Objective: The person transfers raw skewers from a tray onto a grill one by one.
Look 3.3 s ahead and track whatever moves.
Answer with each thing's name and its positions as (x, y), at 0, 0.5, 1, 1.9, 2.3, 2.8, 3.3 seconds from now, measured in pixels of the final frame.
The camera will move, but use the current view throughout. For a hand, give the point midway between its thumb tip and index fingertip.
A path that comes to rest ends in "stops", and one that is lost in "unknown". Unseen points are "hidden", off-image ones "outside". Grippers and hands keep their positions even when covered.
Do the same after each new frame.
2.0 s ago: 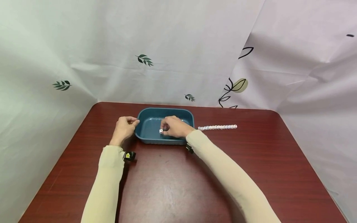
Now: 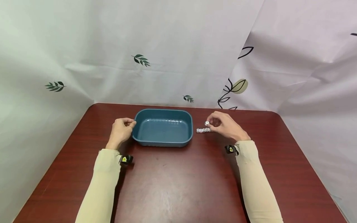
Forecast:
small white die: (207, 123) (217, 121) (225, 121) (239, 125) stops
right hand: (206, 126) (217, 123) (226, 123) (240, 127) (241, 129) (238, 129) (237, 129)

